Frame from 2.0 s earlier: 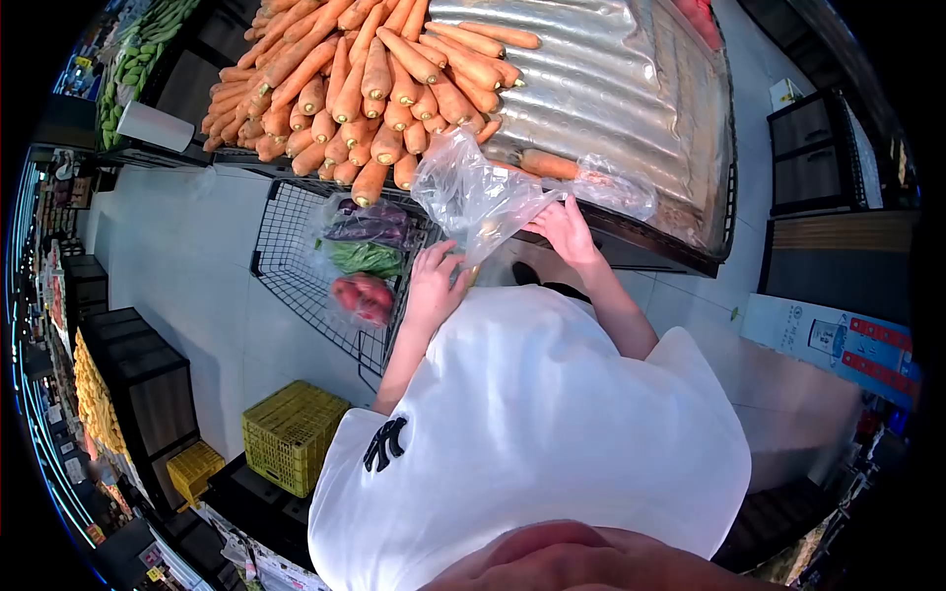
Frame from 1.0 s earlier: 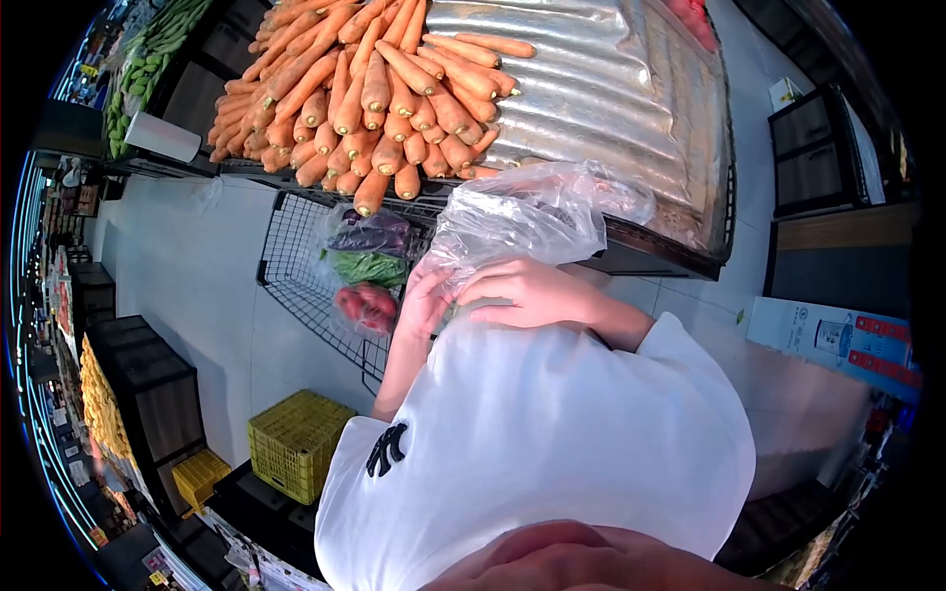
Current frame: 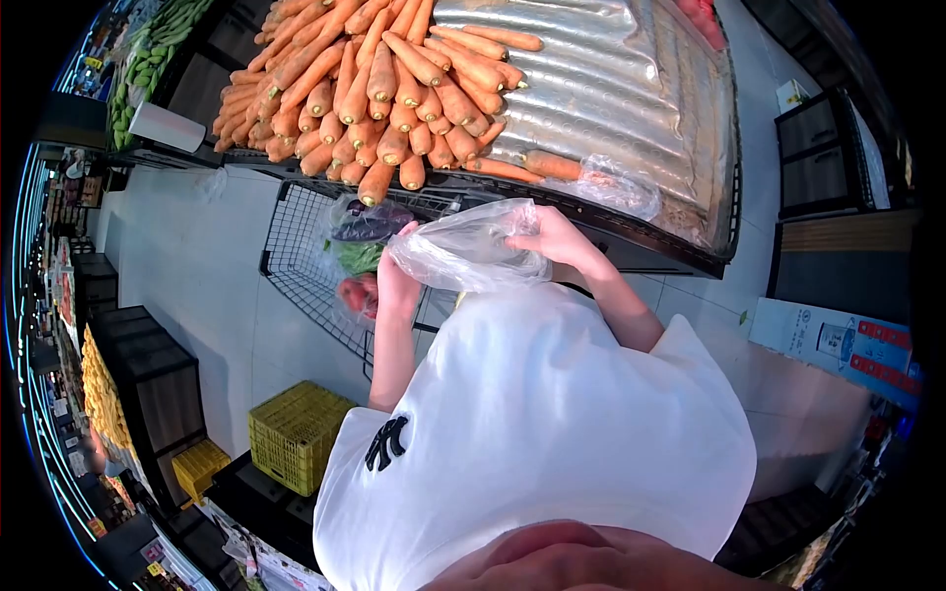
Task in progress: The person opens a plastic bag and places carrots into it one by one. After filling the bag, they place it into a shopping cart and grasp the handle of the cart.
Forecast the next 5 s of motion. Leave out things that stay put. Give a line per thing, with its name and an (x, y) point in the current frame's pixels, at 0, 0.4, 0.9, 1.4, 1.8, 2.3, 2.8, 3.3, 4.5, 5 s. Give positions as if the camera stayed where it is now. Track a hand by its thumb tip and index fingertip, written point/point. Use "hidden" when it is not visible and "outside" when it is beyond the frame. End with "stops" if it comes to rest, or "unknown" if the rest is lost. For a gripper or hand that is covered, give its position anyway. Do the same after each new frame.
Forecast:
clear plastic bag: (470, 248) (473, 217) (484, 216) (482, 225) (464, 237) (501, 240) (435, 277) (473, 254) (587, 147) (574, 140)
left hand: (398, 238)/(414, 224) (451, 268)/(449, 265) (462, 243)/(435, 213) (474, 267)/(467, 223) (400, 236)/(411, 235) (465, 285)/(454, 286) (388, 250)/(390, 245) (419, 260)/(418, 244) (556, 134)/(537, 113) (534, 120)/(511, 102)
right hand: (507, 242)/(500, 225) (516, 216)/(517, 197) (558, 221)/(542, 197) (543, 238)/(533, 224) (522, 254)/(529, 237) (558, 189)/(555, 187) (488, 318)/(493, 305) (525, 246)/(525, 232) (636, 147)/(630, 127) (614, 138)/(624, 129)

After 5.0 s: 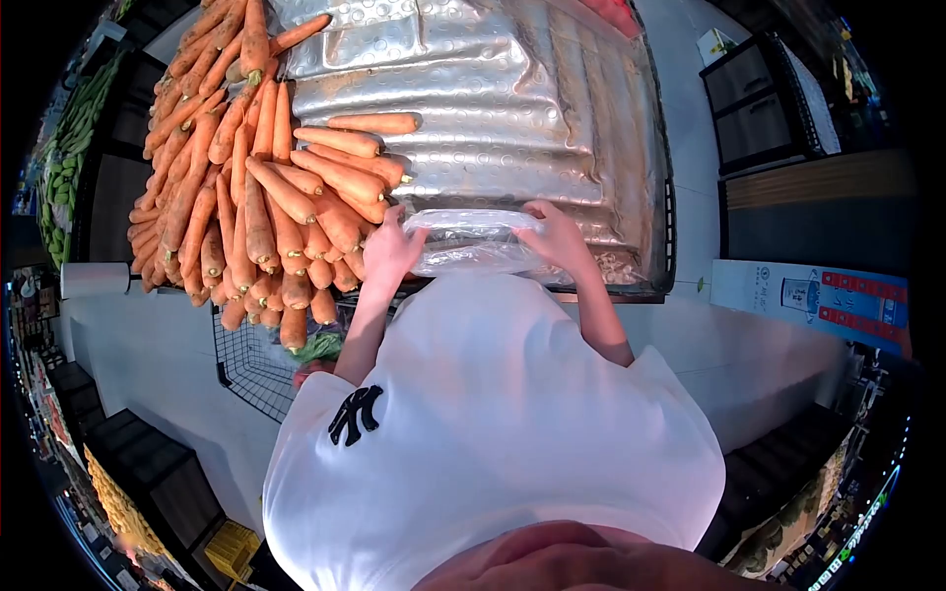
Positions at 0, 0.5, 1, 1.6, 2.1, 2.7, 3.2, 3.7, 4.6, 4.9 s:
clear plastic bag: (473, 241) (464, 208) (459, 227) (471, 223) (470, 225) (475, 226) (473, 223) (476, 224) (481, 225) (491, 234)
slender orange carrot: (282, 192) (282, 192) (282, 192) (282, 192) (282, 192) (282, 192) (282, 192) (273, 182) (292, 173) (451, 198)
left hand: (425, 230)/(397, 209) (445, 229)/(442, 211) (444, 238)/(444, 227) (445, 246)/(441, 209) (451, 246)/(448, 234) (449, 235)/(437, 235) (437, 224)/(431, 222) (327, 207)/(308, 176) (258, 211)/(248, 183) (383, 203)/(388, 182)
right hand: (516, 230)/(529, 206) (519, 201)/(527, 182) (478, 242)/(476, 237) (502, 218)/(510, 211) (497, 239)/(501, 225) (508, 243)/(513, 218) (501, 239)/(506, 227) unknown

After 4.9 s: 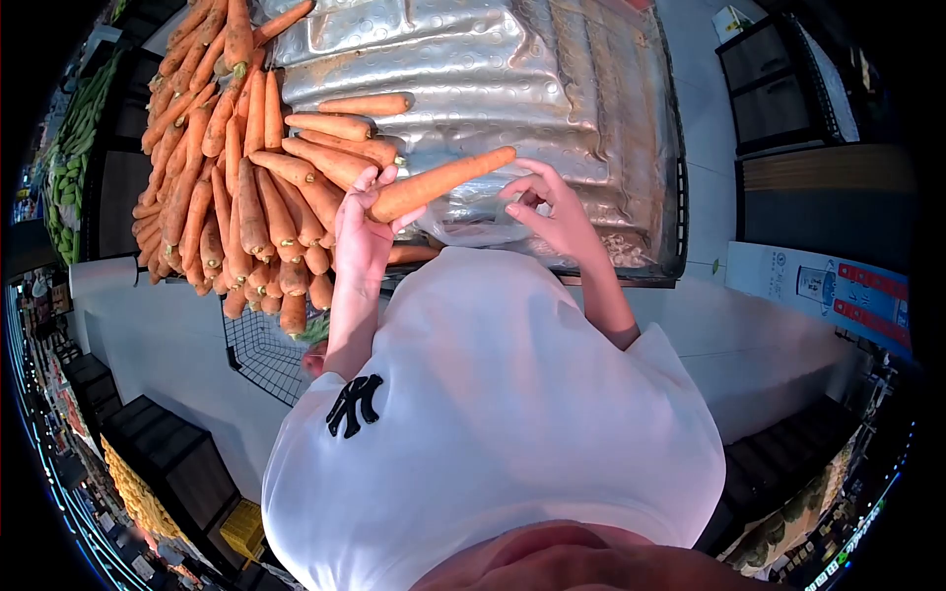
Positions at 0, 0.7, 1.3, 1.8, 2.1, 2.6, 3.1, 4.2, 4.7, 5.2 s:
slender orange carrot: (440, 182) (461, 199) (464, 204) (493, 205) (495, 204) (463, 209) (462, 219) stops
short tapered orange carrot: (285, 167) (285, 167) (285, 167) (285, 167) (285, 167) (285, 167) (285, 167) (281, 163) (343, 150) (464, 200)
left hand: (366, 190)/(372, 168) (387, 189)/(418, 182) (396, 190)/(427, 184) (419, 193)/(429, 187) (430, 220)/(418, 207) (434, 221)/(426, 204) (435, 218)/(425, 201) (307, 171)/(287, 150) (286, 177)/(296, 154) (401, 187)/(425, 179)
right hand: (510, 209)/(513, 168) (525, 209)/(520, 176) (540, 190)/(538, 208) (559, 178)/(555, 209) (546, 188)/(549, 212) (508, 206)/(516, 201) (524, 201)/(530, 192) (518, 211)/(521, 203) (506, 211)/(506, 198) (516, 213)/(511, 187)

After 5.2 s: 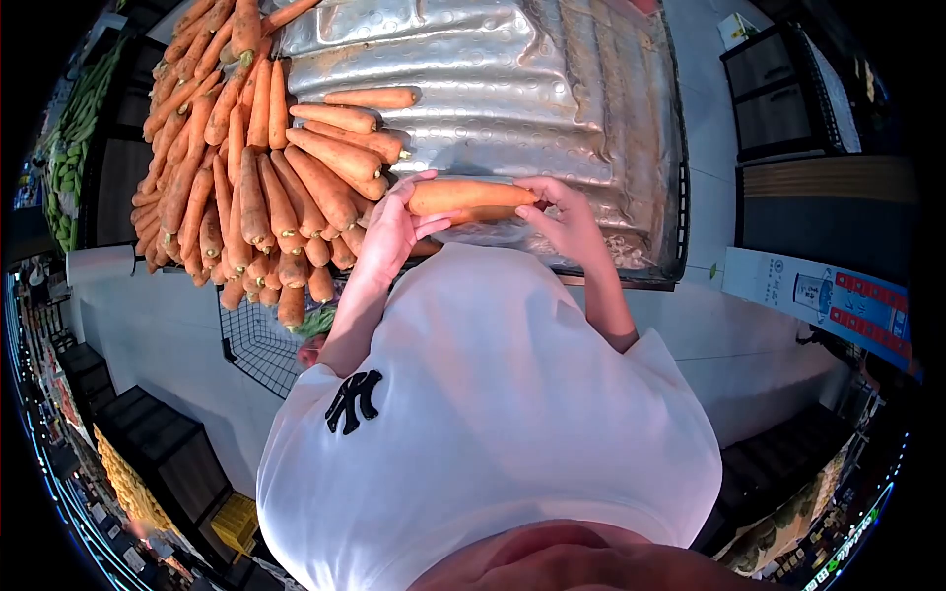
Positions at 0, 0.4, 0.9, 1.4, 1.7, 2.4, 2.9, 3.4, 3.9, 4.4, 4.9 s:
short tapered orange carrot: (470, 195) (481, 204) (478, 211) (518, 204) (476, 210) (468, 193) stops
thick long orange carrot: (337, 154) (337, 154) (337, 154) (337, 154) (337, 154) (337, 154) (330, 152) (284, 150) (324, 157) (466, 196) (464, 188)
left hand: (407, 180)/(432, 173) (431, 190)/(448, 185) (455, 208)/(453, 192) (434, 214)/(424, 191) (428, 216)/(421, 191) (407, 185)/(400, 165) (380, 177)/(367, 145) (301, 146)/(266, 130) (254, 192)/(260, 174) (385, 178)/(410, 169) (389, 177)/(413, 165)
right hand: (521, 210)/(517, 185) (529, 203)/(530, 206) (527, 198)/(529, 232) (549, 191)/(560, 212) (511, 195)/(518, 214) (511, 211)/(511, 212) (509, 219)/(510, 219) (508, 219)/(509, 219) (504, 218)/(500, 208) (527, 220)/(525, 185) (529, 205)/(526, 181)

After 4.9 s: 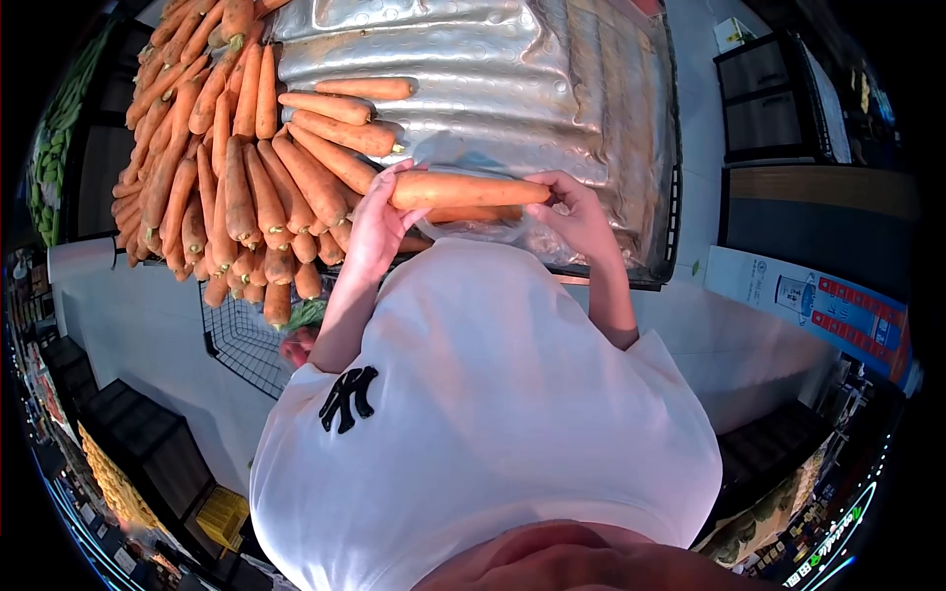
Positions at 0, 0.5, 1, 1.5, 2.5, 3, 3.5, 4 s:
clear plastic bag: (470, 222) (470, 222) (470, 222) (470, 222) (464, 206) (469, 201) (471, 200) (479, 190)
thick long orange carrot: (467, 191) (473, 190) (468, 201) (483, 210) (461, 201) (472, 211) stops
left hand: (385, 174)/(410, 162) (407, 183)/(417, 165) (442, 210)/(426, 181) (454, 213)/(442, 191) (404, 205)/(408, 183) (415, 203)/(416, 171) (427, 199)/(410, 163) (417, 202)/(410, 163)
right hand: (529, 207)/(527, 183) (545, 173)/(544, 217) (539, 185)/(539, 228) (545, 192)/(541, 221) (506, 196)/(504, 198) (522, 214)/(532, 190) (536, 199)/(544, 184) (550, 174)/(557, 158)

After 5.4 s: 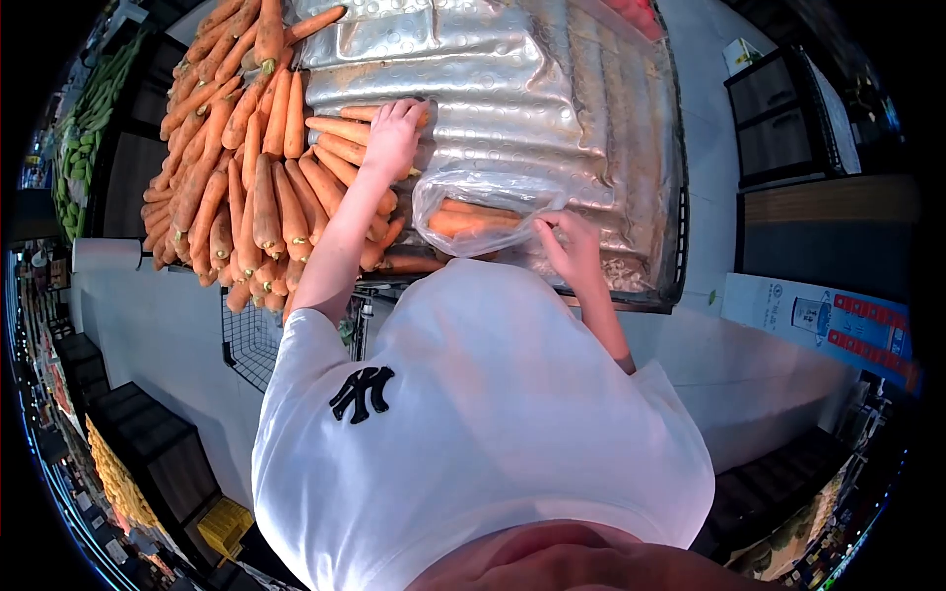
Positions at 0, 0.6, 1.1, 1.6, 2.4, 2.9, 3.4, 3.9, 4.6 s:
orange carrot with dirt marks: (384, 114) (423, 152) (471, 200) (488, 206) (489, 206) (496, 211) (512, 208) (487, 203) (475, 202)
left hand: (416, 131)/(426, 104) (360, 153)/(364, 132) (421, 201)/(425, 182) (453, 215)/(447, 188) (462, 224)/(445, 183) (467, 234)/(451, 189) (457, 221)/(443, 186) (441, 215)/(430, 191) (429, 203)/(420, 184)
right hand: (538, 225)/(541, 221) (526, 221)/(531, 200) (528, 219)/(530, 194) (541, 217)/(543, 199) (546, 213)/(545, 207) (562, 203)/(549, 232) (561, 203)/(553, 230) (527, 193)/(529, 213) (536, 215)/(540, 223)

